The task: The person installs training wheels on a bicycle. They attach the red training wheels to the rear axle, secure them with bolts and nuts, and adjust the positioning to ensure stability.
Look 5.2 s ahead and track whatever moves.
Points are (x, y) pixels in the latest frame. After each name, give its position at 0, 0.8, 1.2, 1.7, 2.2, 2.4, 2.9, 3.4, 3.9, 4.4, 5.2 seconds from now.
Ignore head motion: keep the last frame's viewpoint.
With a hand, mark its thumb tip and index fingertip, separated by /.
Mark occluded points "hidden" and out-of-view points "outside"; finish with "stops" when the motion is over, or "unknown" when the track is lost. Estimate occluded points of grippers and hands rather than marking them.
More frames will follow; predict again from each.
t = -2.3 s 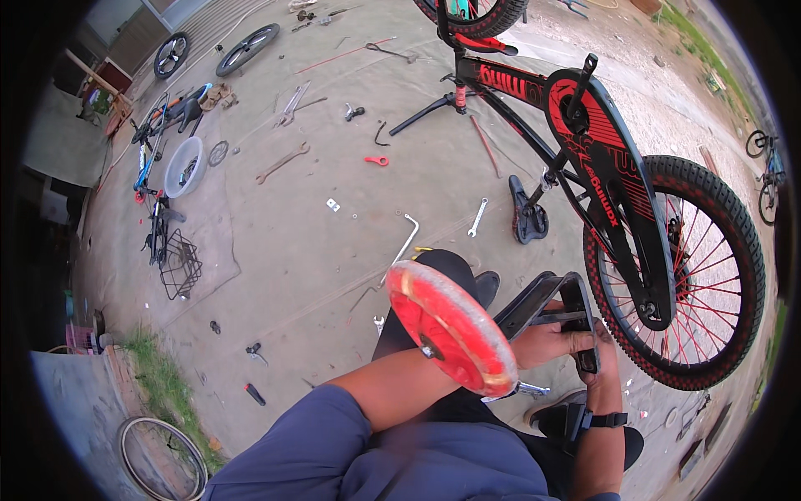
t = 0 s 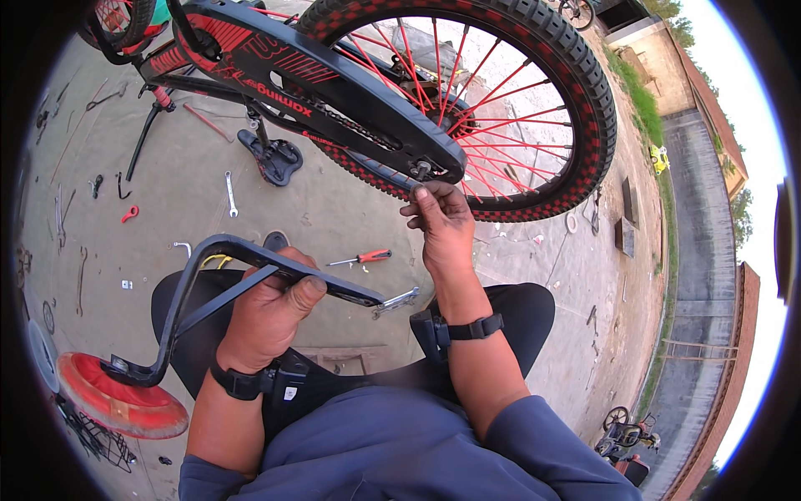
red training wheel with black bracket: (123, 393) (122, 388) (124, 389) (124, 390) (124, 390) (125, 390) (126, 389) (128, 387) (129, 380) (215, 317) (530, 268)
left hand: (323, 280)/(315, 289) (324, 279)/(314, 289) (324, 279)/(315, 289) (324, 283)/(315, 289) (322, 282)/(313, 289) (322, 282)/(313, 289) (326, 282)/(317, 288) (325, 279)/(316, 286) (326, 269)/(318, 281) (380, 275)/(363, 277) (412, 276)/(399, 261)
right hand: (421, 189)/(422, 190) (430, 176)/(427, 179) (432, 171)/(416, 176) (434, 169)/(421, 172) (433, 169)/(423, 170) (435, 170)/(424, 171) (430, 174)/(408, 175) (431, 173)/(414, 172) (431, 174)/(409, 176) (403, 251)/(392, 208) (465, 258)/(451, 212)

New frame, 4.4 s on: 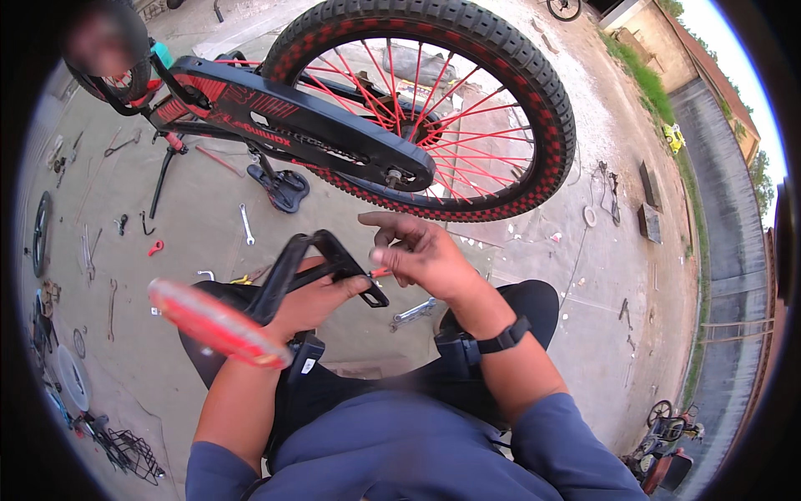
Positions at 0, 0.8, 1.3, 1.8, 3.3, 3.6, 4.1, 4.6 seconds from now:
red training wheel with black bracket: (219, 323) (511, 258) (514, 175) (510, 157) (494, 147) (495, 139) (489, 132) (485, 132)
left hand: (363, 279)/(352, 284) (399, 280)/(388, 268) (334, 212)/(335, 204) (357, 215)/(362, 210) (408, 189)/(403, 189) (407, 188)/(408, 188) (395, 182)/(406, 196) (396, 180)/(405, 194)
right hand: (374, 253)/(366, 216) (438, 255)/(414, 212) (458, 191)/(451, 147) (513, 132)/(478, 119) (490, 138)/(466, 104) (479, 126)/(465, 92) (474, 124)/(469, 90) (467, 125)/(469, 95)

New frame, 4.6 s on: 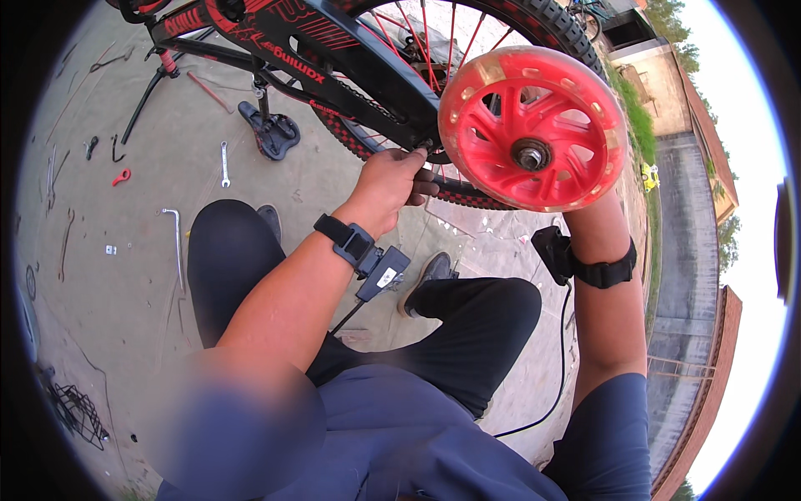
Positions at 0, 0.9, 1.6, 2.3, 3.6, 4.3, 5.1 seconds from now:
red training wheel with black bracket: (532, 130) (523, 126) (523, 127) (516, 129) (517, 127) (517, 124) (509, 118)
left hand: (422, 149)/(426, 165) (427, 158)/(409, 159) (432, 157)/(419, 168) (424, 158)/(402, 154) (427, 150)/(413, 165) (420, 152)/(412, 170) (403, 144)/(409, 167)
right hand: (519, 118)/(525, 92) (508, 115)/(516, 96) (508, 121)/(515, 106) (502, 123)/(509, 110) (505, 122)/(515, 112) (500, 128)/(509, 110) (491, 125)/(499, 109)

